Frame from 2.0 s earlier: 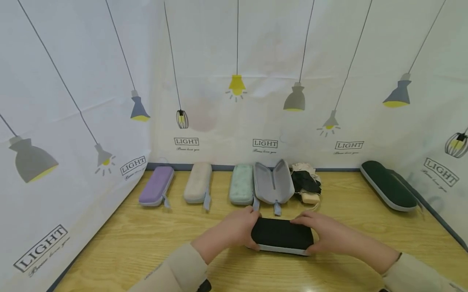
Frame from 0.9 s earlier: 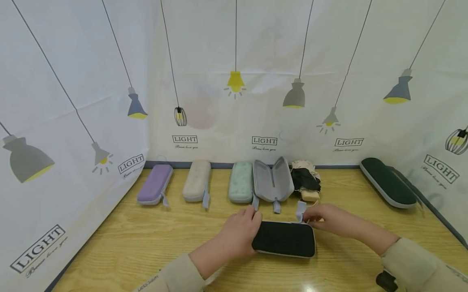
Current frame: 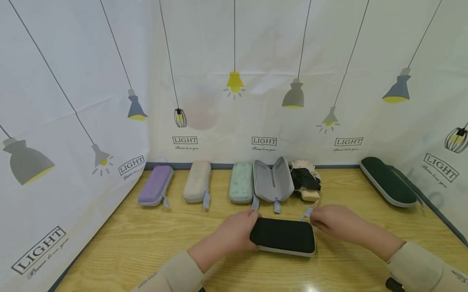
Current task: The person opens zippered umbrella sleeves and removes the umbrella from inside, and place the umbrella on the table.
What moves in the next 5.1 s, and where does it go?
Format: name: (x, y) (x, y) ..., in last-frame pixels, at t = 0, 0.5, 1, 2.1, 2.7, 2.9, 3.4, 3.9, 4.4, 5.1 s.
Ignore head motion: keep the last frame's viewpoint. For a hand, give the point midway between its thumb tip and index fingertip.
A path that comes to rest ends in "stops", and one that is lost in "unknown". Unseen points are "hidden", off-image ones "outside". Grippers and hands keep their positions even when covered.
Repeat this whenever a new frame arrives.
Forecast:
black zippered umbrella case: (283, 237) (282, 233) (281, 229) (281, 229) (279, 236) (280, 238) (285, 241) (290, 241) (291, 240) (295, 243)
left hand: (259, 230) (259, 226) (258, 227) (260, 233) (260, 238) (267, 236) (277, 242) (282, 243) unknown
right hand: (311, 222) (316, 228) (311, 240) (283, 247) (296, 242) (298, 242) (305, 243) (310, 259) (310, 264) (316, 262)

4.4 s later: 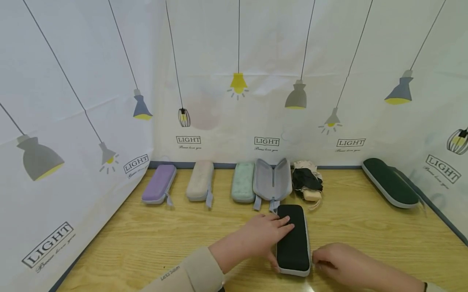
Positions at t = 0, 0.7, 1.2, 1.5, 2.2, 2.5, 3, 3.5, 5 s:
black zippered umbrella case: (293, 239) (296, 241) (302, 246) (301, 246) (296, 246) (293, 248) (288, 244) (282, 237) (286, 234)
right hand: (312, 263) (318, 260) (328, 253) (327, 246) (320, 237) (317, 235) (319, 235) (318, 245) (308, 235)

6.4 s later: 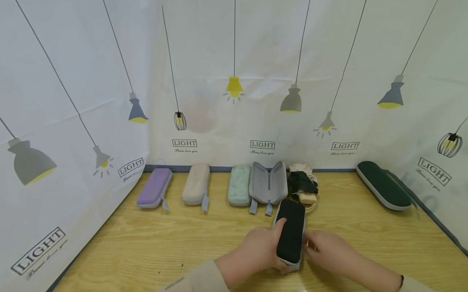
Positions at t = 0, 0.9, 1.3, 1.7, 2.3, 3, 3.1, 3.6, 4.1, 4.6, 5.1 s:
black zippered umbrella case: (290, 233) (287, 232) (289, 232) (291, 232) (296, 232) (302, 233) (302, 233) (301, 232) (299, 231) (299, 234) (296, 233)
black folded umbrella: hidden hidden hidden (288, 233) (288, 233) (294, 234) (294, 234) (294, 232) (294, 229) (302, 226) (321, 206)
left hand: (285, 237) (269, 227) (271, 231) (271, 233) (272, 234) (276, 232) (277, 231) (277, 230) (277, 227) (275, 227) (270, 227)
right hand: (301, 243) (269, 239) (278, 248) (296, 246) (300, 238) (292, 217) (292, 217) (289, 217) (289, 215) (294, 209) (318, 194)

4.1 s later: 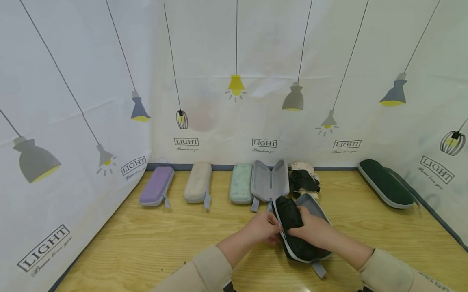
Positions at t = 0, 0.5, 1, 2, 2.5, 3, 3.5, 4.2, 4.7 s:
black zippered umbrella case: (301, 229) (301, 232) (298, 231) (299, 231) (301, 232) (300, 231) (301, 231) (321, 234) (329, 232)
black folded umbrella: (296, 227) (304, 224) (323, 205) (340, 230) (341, 229) (340, 230) (338, 229) (359, 231) (373, 231)
left hand: (279, 226) (277, 225) (272, 225) (273, 224) (275, 224) (275, 223) (278, 223) (301, 227) (314, 236)
right hand: (291, 213) (296, 207) (320, 193) (332, 214) (332, 215) (332, 222) (332, 228) (355, 229) (367, 229)

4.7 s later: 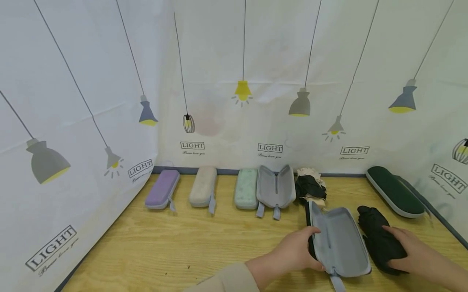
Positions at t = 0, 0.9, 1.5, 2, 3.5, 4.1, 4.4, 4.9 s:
black zippered umbrella case: (336, 240) (352, 226) (352, 213) (349, 199) (345, 191) stops
black folded umbrella: (382, 240) (389, 235) (385, 216) (375, 201) (370, 192) (376, 193) stops
left hand: (321, 243) (337, 229) (338, 216) (333, 207) (323, 195) (302, 196) (283, 194) (257, 194)
right hand: (376, 237) (382, 239) (378, 222) (372, 210) (365, 196) (343, 194) (326, 197) (302, 207)

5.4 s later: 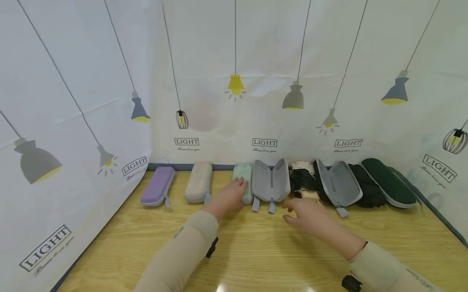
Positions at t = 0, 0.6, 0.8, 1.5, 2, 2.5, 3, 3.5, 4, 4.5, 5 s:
mint green umbrella case: (242, 183) (241, 189) (241, 193) (243, 205) (246, 212) (248, 216) (250, 217) (252, 224) (258, 233) (259, 230) (261, 227)
left hand: (247, 190) (239, 192) (238, 197) (239, 209) (242, 217) (249, 225) (255, 227) (250, 218) (241, 219) stops
right hand: (281, 210) (267, 215) (264, 216) (250, 239) (270, 236) (270, 234) (271, 229) (277, 229) (284, 224) (292, 225) (295, 232)

